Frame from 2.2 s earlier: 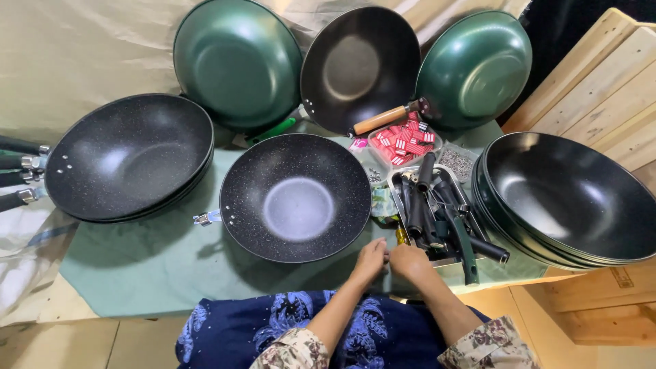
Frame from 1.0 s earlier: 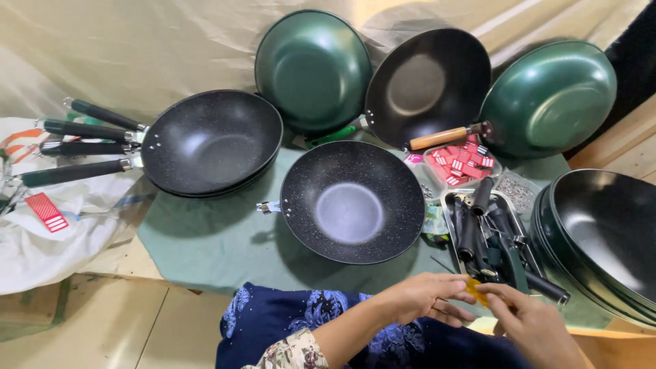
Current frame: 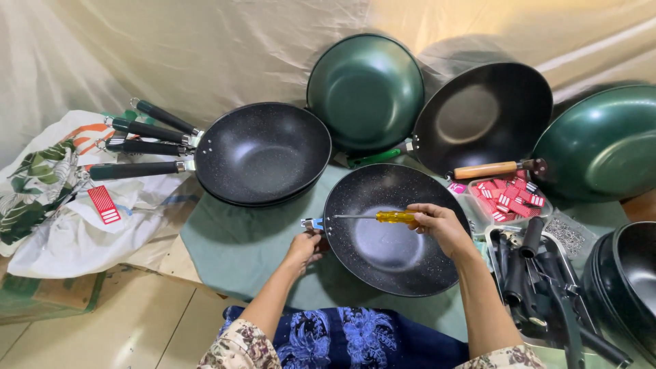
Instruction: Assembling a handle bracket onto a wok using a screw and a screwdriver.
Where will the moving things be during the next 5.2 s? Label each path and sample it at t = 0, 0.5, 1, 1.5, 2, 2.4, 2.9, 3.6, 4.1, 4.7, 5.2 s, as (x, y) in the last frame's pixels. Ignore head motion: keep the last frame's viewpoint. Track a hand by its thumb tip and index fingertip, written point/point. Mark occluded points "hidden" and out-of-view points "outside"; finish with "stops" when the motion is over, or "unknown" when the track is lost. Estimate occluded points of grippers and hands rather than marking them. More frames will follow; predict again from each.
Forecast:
left hand: (319, 236)/(317, 235) (322, 231)/(323, 230) (323, 230)/(321, 230) (322, 231)/(320, 231) (324, 228)/(322, 229) (321, 227)/(319, 228) (319, 231)/(317, 230) (319, 227)/(315, 226) (316, 228)/(313, 227) (319, 225)/(315, 227) (322, 222)/(320, 224)

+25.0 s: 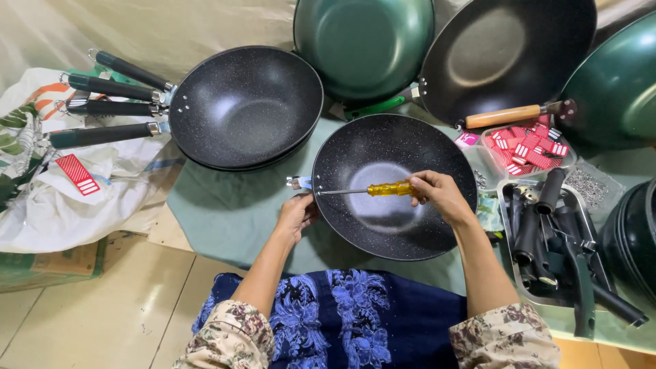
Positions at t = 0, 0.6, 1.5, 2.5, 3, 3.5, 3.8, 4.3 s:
left hand: (316, 196)/(315, 196) (317, 195)/(316, 196) (320, 195)/(317, 196) (320, 197)/(318, 196) (319, 197)/(317, 198) (320, 196)/(319, 197) (316, 199)/(314, 194) (362, 202)/(360, 191)
right hand: (411, 182)/(406, 179) (412, 184)/(406, 174) (411, 180)/(406, 174) (410, 177)/(406, 170) (406, 182)/(406, 169) (407, 184)/(407, 174) (405, 184)/(404, 174) (417, 180)/(417, 168)

